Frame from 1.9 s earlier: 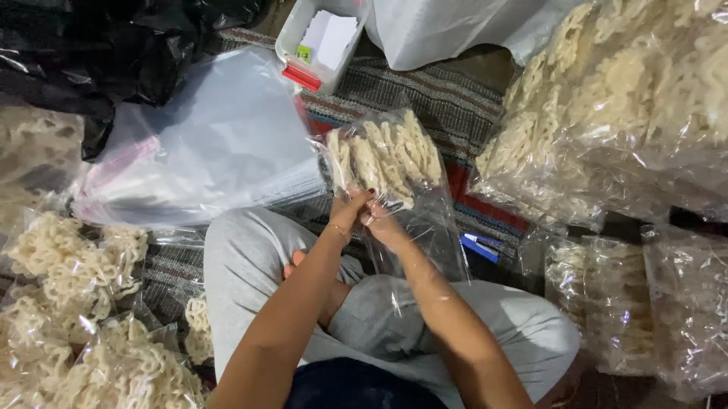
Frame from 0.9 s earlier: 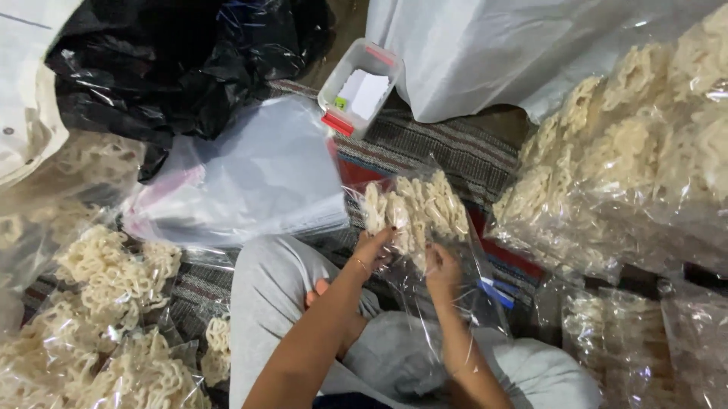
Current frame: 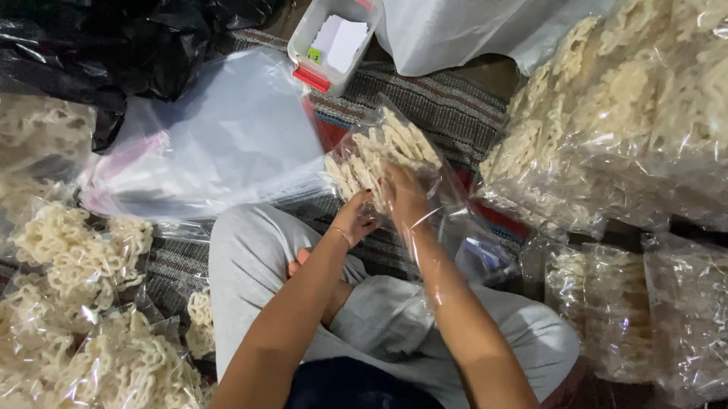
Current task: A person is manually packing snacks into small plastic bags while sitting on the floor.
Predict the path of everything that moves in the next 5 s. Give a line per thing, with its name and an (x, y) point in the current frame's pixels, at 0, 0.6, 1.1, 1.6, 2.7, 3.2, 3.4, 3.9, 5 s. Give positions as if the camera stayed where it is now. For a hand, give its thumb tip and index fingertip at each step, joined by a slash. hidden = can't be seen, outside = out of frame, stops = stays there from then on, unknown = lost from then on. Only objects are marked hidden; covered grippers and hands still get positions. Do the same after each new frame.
large clear bag of snack packets: (407, 199) (398, 203) (401, 195) (404, 195) (398, 191) (404, 185) (407, 182) (407, 175) (412, 178)
left hand: (374, 189)/(369, 198) (357, 183)/(338, 202) (378, 192)/(340, 193) (400, 174)/(393, 136) (400, 186)/(406, 164) (418, 158)/(416, 136) (427, 167)/(428, 141) (425, 158)/(431, 137) (394, 150)/(397, 128)
right hand: (384, 188)/(385, 167) (404, 194)/(403, 174) (391, 177)/(388, 158) (399, 194)/(405, 185) (380, 214)/(380, 195) (437, 183)/(450, 180) (439, 168)/(450, 162) (434, 177)/(444, 172) (482, 210)/(482, 208)

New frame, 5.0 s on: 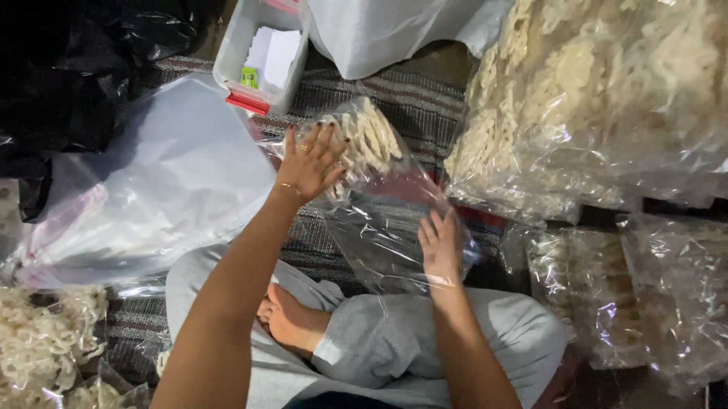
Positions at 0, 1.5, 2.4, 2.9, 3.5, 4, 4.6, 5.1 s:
large clear bag of snack packets: (373, 193) (363, 181) stops
small clear packet of crackers: (40, 347) (40, 347) (40, 347) (40, 347) (40, 347) (56, 326) (39, 346) (381, 296)
left hand: (348, 168)/(348, 142) (325, 215)/(335, 240) (315, 218)/(317, 220) (109, 344)/(103, 316) (70, 388)/(35, 393) (107, 325)/(22, 307) (15, 386)/outside (346, 363)/(346, 318)
right hand: (453, 214)/(454, 209) (331, 171)/(332, 166) (330, 330)/(325, 317) (328, 329)/(328, 313) (333, 331)/(331, 315) (336, 330)/(334, 314) (330, 330)/(326, 317) (396, 318)/(388, 277)

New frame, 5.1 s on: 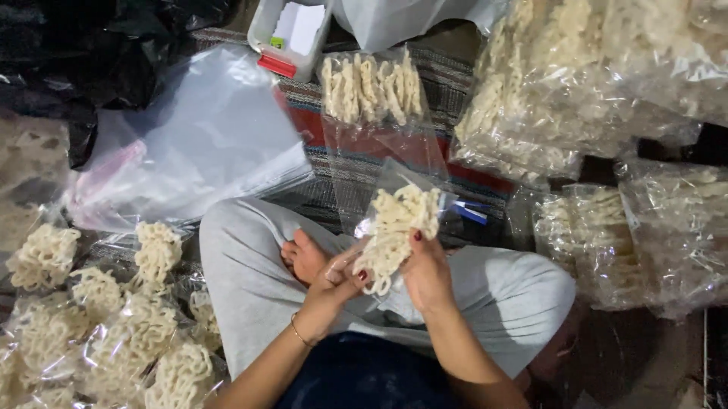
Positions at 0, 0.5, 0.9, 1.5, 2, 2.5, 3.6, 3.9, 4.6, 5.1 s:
small clear packet of crackers: (397, 233) (423, 249) (348, 276) (348, 253) (497, 272) (460, 268) (379, 146) (391, 135) (395, 122) (389, 127)
small clear packet of crackers: (156, 252) (156, 252) (136, 224) (288, 167) stops
left hand: (368, 278)/(366, 243) (254, 241)/(242, 237) (158, 242)/(120, 236) (335, 260)/(322, 222) (331, 253)/(340, 247) (375, 233)/(383, 217) (373, 229)/(400, 209) (382, 229)/(404, 210) (404, 127)/(414, 109) (405, 138)/(413, 116)
right hand: (413, 234)/(405, 209) (440, 230)/(434, 236) (358, 276)/(373, 256) (355, 246)/(349, 243) (508, 249)/(511, 242) (466, 257)/(463, 235) (385, 158)/(394, 126) (395, 154)/(402, 133) (387, 138)/(402, 140) (384, 141)/(387, 133)

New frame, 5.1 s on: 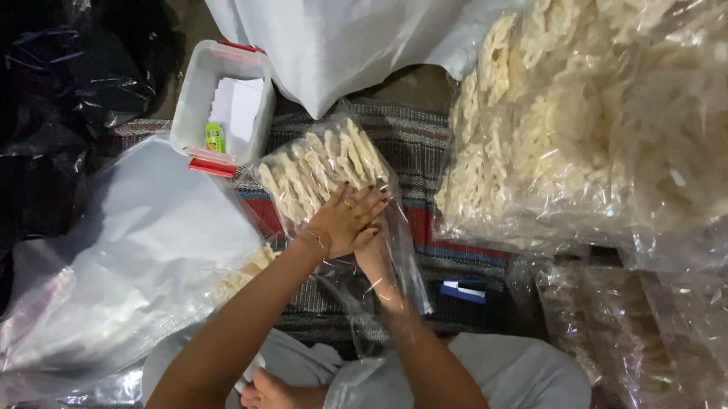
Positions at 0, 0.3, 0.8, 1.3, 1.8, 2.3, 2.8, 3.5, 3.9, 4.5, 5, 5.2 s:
large clear bag of snack packets: (344, 222) (344, 232) (348, 246) (348, 246) (350, 224) (343, 218) (336, 224) (336, 205) (340, 204) (346, 232) (350, 226) (350, 226)
small clear packet of crackers: (358, 229) (355, 234) (349, 243) (349, 243) (349, 243) (349, 243) (349, 246) (347, 206) (347, 201) (344, 215) stops
left hand: (379, 233)/(387, 203) (379, 233)/(387, 203) (210, 364)/(206, 334) (186, 334)/(177, 317) (340, 230)/(344, 205) (321, 227)/(321, 214) (335, 242)/(341, 217) (353, 263)/(350, 225) (343, 242)/(342, 215) (304, 294)/(308, 271) outside outside
right hand: (359, 225)/(361, 213) (369, 286)/(371, 266) (471, 367)/(471, 337) (446, 336)/(441, 325) (415, 288)/(412, 285) (399, 273)/(399, 257) (366, 242)/(374, 245) (357, 219)/(360, 204) (344, 257)/(342, 225) (401, 365)/(402, 353) stops

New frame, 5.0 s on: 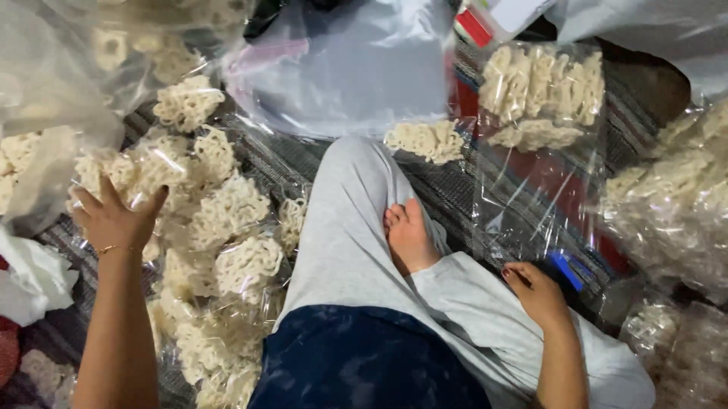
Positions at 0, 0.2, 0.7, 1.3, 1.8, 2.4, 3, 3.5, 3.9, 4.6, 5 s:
small clear packet of crackers: (425, 140) (425, 140) (425, 140) (425, 140) (425, 140) (425, 140) (421, 125) (400, 198) (417, 207) (425, 230) (475, 266)
small clear packet of crackers: (165, 165) (198, 168) (261, 127) (404, 234) (395, 240) (372, 242) (337, 198) (363, 202) (395, 209) (416, 237) (464, 274)
small clear packet of crackers: (231, 208) (231, 208) (231, 208) (231, 208) (231, 208) (231, 208) (231, 208) (231, 208) (231, 208) (231, 208) (281, 188)
left hand: (167, 189)/(106, 179) (215, 187)/(183, 190) (265, 163)/(225, 129) (407, 248)/(404, 209) (393, 247)/(393, 233) (358, 213)/(373, 222) (332, 203)/(307, 179) (367, 234)/(345, 188) (384, 237)/(385, 190) (426, 300)/(412, 212) (281, 216)/(277, 161)
right hand: (504, 274)/(504, 267) (505, 276)/(507, 269) (505, 266)/(506, 259) (417, 220)/(418, 204) (407, 226)/(408, 211) (410, 199)/(425, 185) (435, 142)/(440, 111) (418, 200)/(420, 185) (398, 233)/(426, 191) (413, 243)/(420, 213) (497, 252)/(474, 241)

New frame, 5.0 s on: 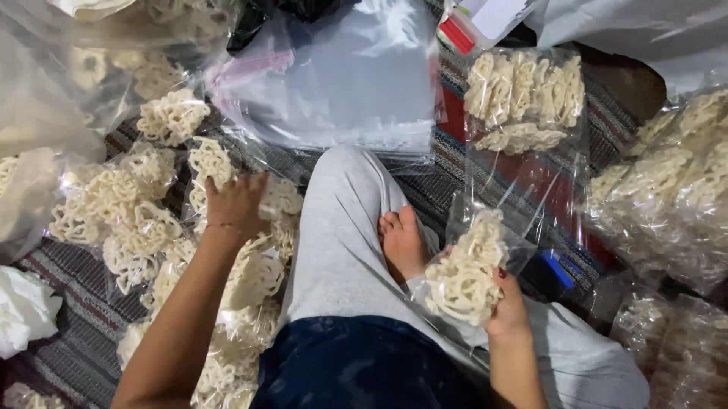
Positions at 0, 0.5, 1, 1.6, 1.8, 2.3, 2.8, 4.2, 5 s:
small clear packet of crackers: (469, 270) (483, 291) (492, 306) (447, 320) (467, 327) (529, 341) (530, 303) (467, 359) (462, 311)
small clear packet of crackers: (458, 278) (463, 299) (464, 297) (424, 311) (437, 315) (505, 346) (500, 304) (435, 346) (431, 308)
small clear packet of crackers: (271, 202) (393, 214) (424, 279) (411, 296) (419, 294) (400, 280) (397, 272) (420, 292) (403, 259)
left hand: (272, 230)/(266, 175) (386, 232)/(389, 203) (419, 252)/(437, 250) (413, 262)/(419, 234) (424, 335)/(419, 248) (401, 289)/(405, 254) (398, 270)/(396, 240) (418, 297)/(435, 293) (412, 283)/(393, 228)
right hand: (489, 256)/(466, 246) (506, 300)/(508, 290) (503, 308)/(492, 294) (462, 317)/(460, 280) (478, 324)/(462, 287) (552, 338)/(534, 335) (522, 311)/(520, 290) (452, 358)/(444, 320) (467, 318)/(458, 309)

